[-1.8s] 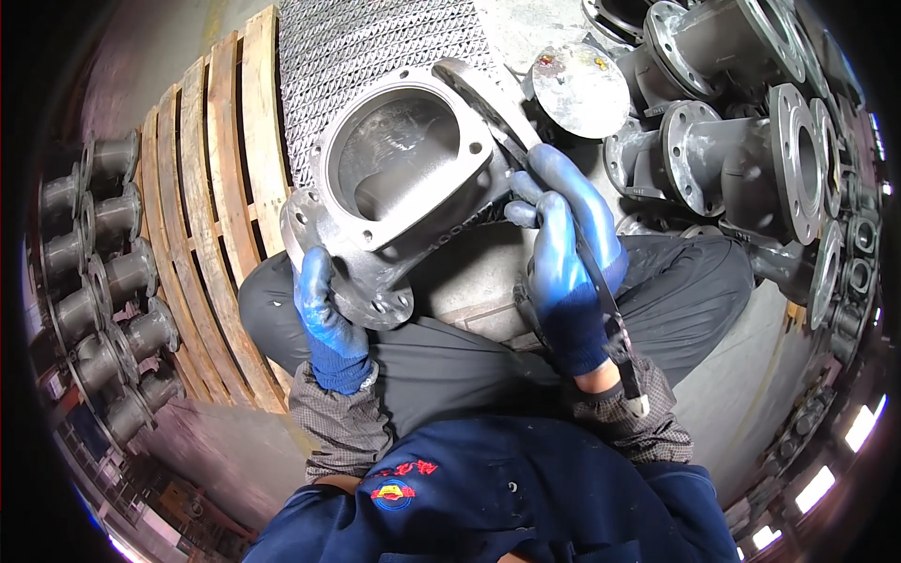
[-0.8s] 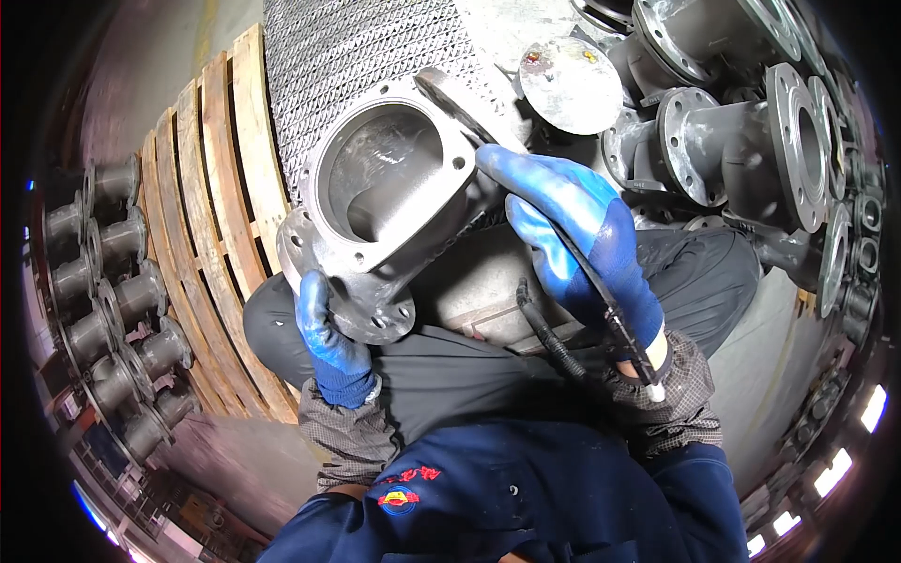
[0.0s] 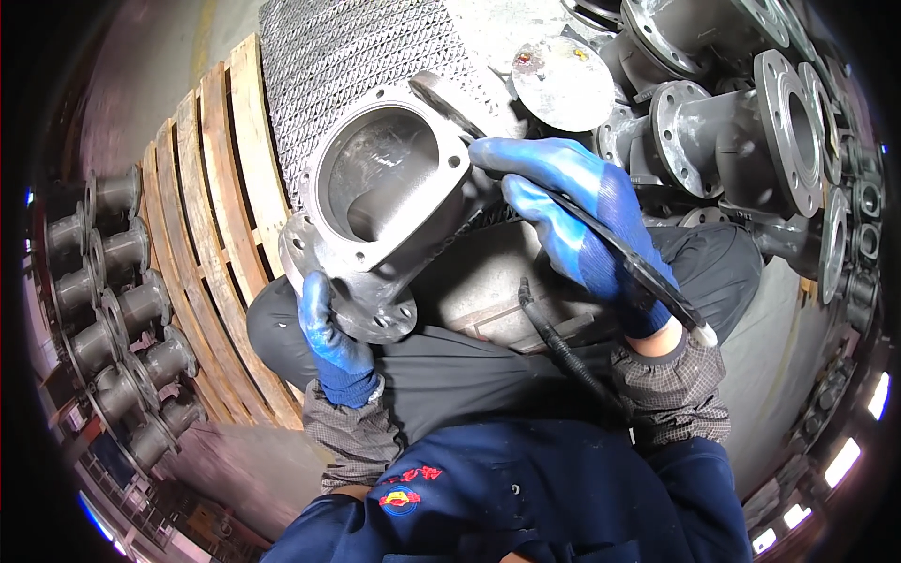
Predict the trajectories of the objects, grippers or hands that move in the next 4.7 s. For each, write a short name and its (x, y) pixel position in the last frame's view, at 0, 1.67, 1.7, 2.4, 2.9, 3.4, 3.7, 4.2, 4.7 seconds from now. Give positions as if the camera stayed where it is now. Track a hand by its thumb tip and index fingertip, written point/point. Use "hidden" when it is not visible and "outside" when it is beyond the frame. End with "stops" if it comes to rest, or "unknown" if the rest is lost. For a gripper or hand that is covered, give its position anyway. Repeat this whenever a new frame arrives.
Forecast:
long flat metal scraper blade: (587, 221) (630, 202) (631, 203) (638, 206) (638, 202) (634, 200) (678, 219) (572, 262) (532, 260)
right hand: (520, 185)/(491, 149) (630, 168)/(620, 149) (629, 170)/(620, 151) (635, 178)/(623, 158) (627, 165)/(615, 146) (623, 165)/(609, 143) (679, 189)/(657, 142) (533, 227)/(517, 186) (522, 231)/(476, 183)

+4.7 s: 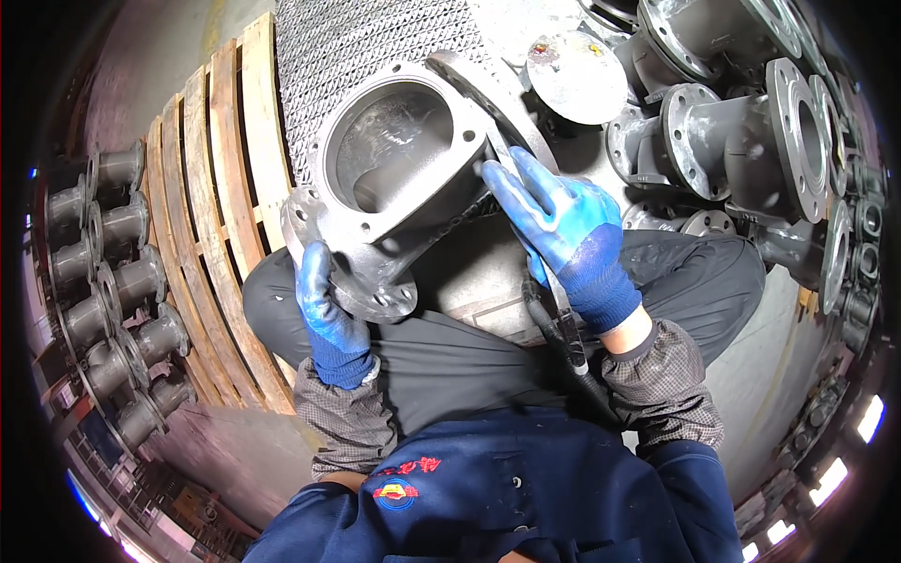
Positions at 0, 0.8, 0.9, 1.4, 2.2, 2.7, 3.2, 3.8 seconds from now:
long flat metal scraper blade: (539, 246) (519, 268) (536, 263) (587, 231) (575, 249) (530, 257) (580, 232) (551, 250)
left hand: (307, 252)/(327, 226) (315, 253)/(336, 220) (314, 253)/(334, 219) (314, 269)/(322, 235) (314, 257)/(330, 218) (313, 256)/(327, 221) (330, 268)/(325, 232) (318, 261)/(329, 229)
right hand: (530, 217)/(487, 164) (510, 222)/(491, 177) (513, 211)/(499, 163) (553, 175)/(542, 136) (544, 189)/(534, 144) (516, 233)/(496, 183) (542, 174)/(530, 134) (521, 199)/(506, 151)

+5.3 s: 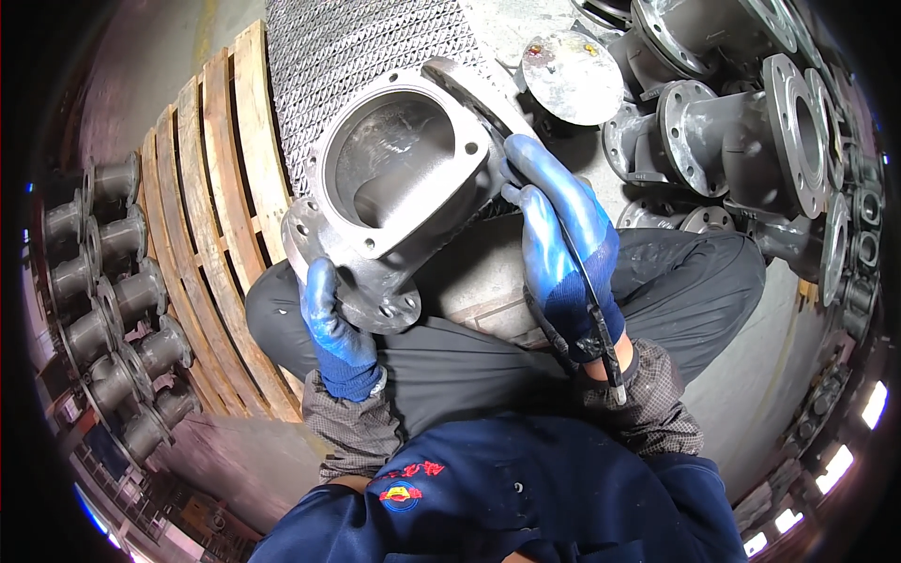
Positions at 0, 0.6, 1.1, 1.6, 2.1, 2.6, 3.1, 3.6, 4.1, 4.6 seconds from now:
gray flanged metal valve body: (411, 201) (405, 202) (393, 205) (395, 210) (406, 209) (415, 205) (412, 205) (408, 204) stops
long flat metal scraper blade: (573, 249) (532, 265) (563, 241) (608, 234) (583, 231) (589, 239) (576, 242) (683, 281) (643, 202) (639, 199)
left hand: (329, 282)/(323, 249) (317, 274)/(321, 238) (337, 297)/(317, 266) (337, 294)/(319, 261) (319, 282)/(321, 249) (318, 278)/(327, 245) (323, 276)/(323, 241) (332, 282)/(320, 248) (320, 293)/(307, 264) (324, 296)/(307, 268)
right hand: (527, 194)/(527, 149) (516, 227)/(495, 179) (526, 200)/(499, 157) (538, 192)/(524, 158) (538, 180)/(520, 140) (554, 186)/(548, 145) (543, 198)/(532, 156) (677, 248)/(656, 186) (625, 167)/(626, 145) (622, 165)/(619, 142)

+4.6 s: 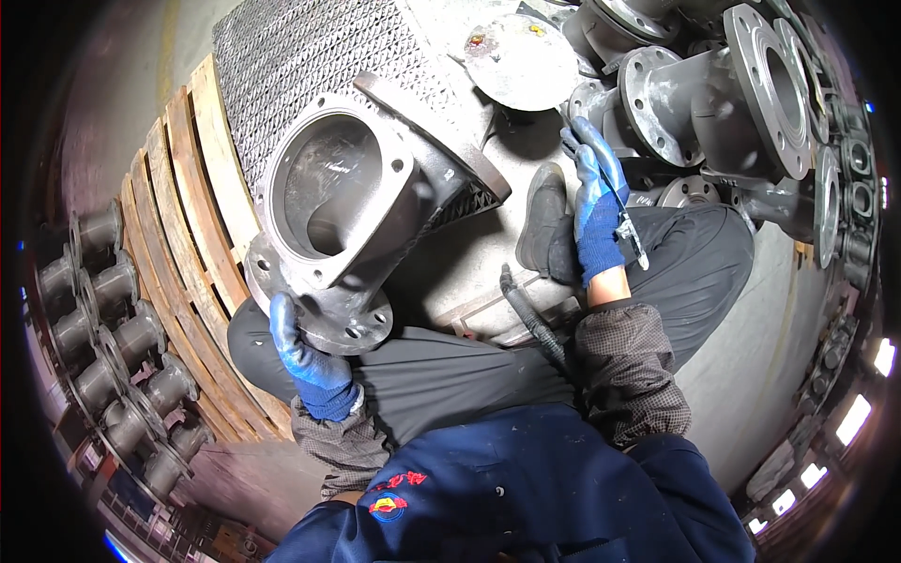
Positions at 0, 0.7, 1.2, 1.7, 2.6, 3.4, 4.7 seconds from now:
long flat metal scraper blade: (608, 180) (592, 276) (506, 256) (485, 264) (539, 251) (502, 269) (618, 174)
left hand: (300, 321)/(280, 296) (287, 304)/(292, 268) (288, 303)/(286, 267) (297, 306)/(291, 272) unknown
right hand: (585, 147)/(580, 122) (562, 267)/(540, 211) (479, 227)/(438, 183) (477, 235)/(440, 195) (484, 191)/(478, 152) (465, 217)/(440, 177) (591, 135)/(584, 117)

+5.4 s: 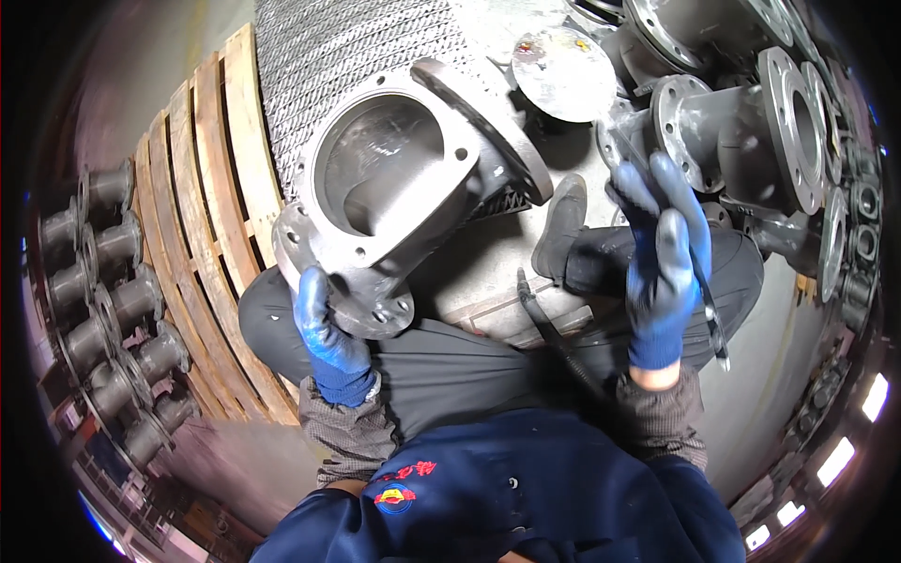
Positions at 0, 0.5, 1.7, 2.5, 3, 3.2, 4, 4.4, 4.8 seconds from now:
long flat metal scraper blade: (686, 239) (560, 257) (580, 243) (571, 256) (560, 257) (539, 263) (522, 269) (569, 256) (577, 257)
left hand: (307, 283)/(312, 247) (315, 289)/(313, 253) (321, 286)/(317, 250) (310, 281)/(312, 245) (314, 283)/(310, 245) (310, 284)/(316, 248) (315, 281)/(312, 243) (314, 281)/(312, 243) (321, 295)/(318, 259)
right hand: (679, 217)/(657, 164) (535, 223)/(515, 180) (534, 190)/(525, 150) (537, 192)/(529, 150) (521, 210)/(510, 165) (507, 219)/(490, 168) (505, 230)/(485, 184) (519, 210)/(509, 165) (542, 202)/(536, 159)

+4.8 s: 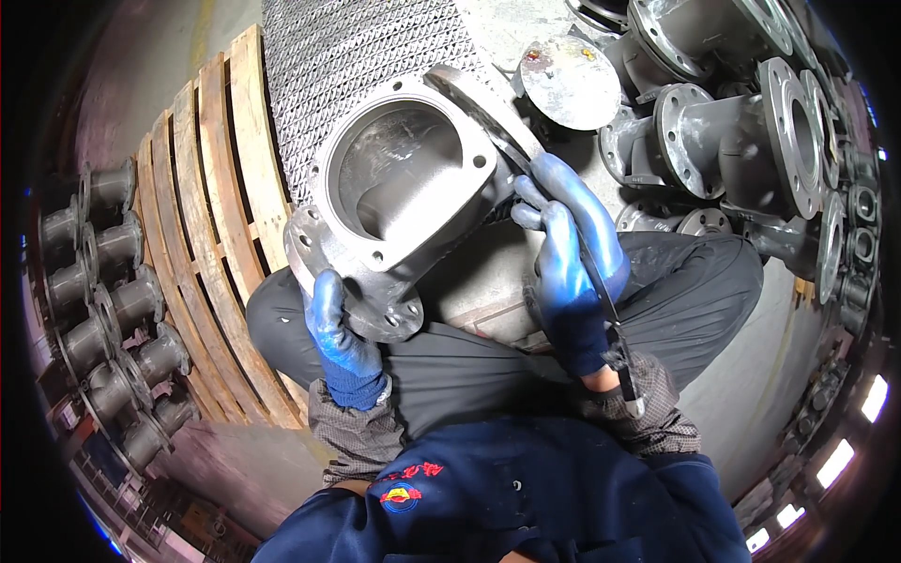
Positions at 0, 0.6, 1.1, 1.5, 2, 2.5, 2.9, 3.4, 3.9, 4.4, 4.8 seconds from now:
gray flanged metal valve body: (417, 211) (412, 212) (408, 216) (411, 219) (414, 219) (403, 220) (400, 221) (399, 222) (402, 188) (376, 223) (373, 252)
long flat metal scraper blade: (588, 262) (594, 247) (587, 246) (608, 254) (573, 276) (575, 260) (602, 249) (653, 251) (586, 155) (547, 185) (539, 216)
left hand: (329, 298)/(326, 262) (319, 286)/(326, 251) (319, 292)/(321, 254) (323, 294)/(323, 261) (319, 289)/(326, 252) (319, 295)/(318, 261) (314, 297)/(320, 261) (319, 308)/(317, 271) (284, 253)/(298, 224) (277, 293)/(289, 255) (296, 351)/(282, 319)
right hand: (555, 209)/(549, 166) (546, 200)/(533, 156) (532, 192)/(501, 154) (548, 208)/(525, 177) (542, 234)/(528, 193) (536, 210)/(526, 172) (549, 211)/(539, 166) (601, 218)/(587, 159) (527, 106)/(500, 79) (497, 143)/(474, 120) (492, 172)/(469, 150)

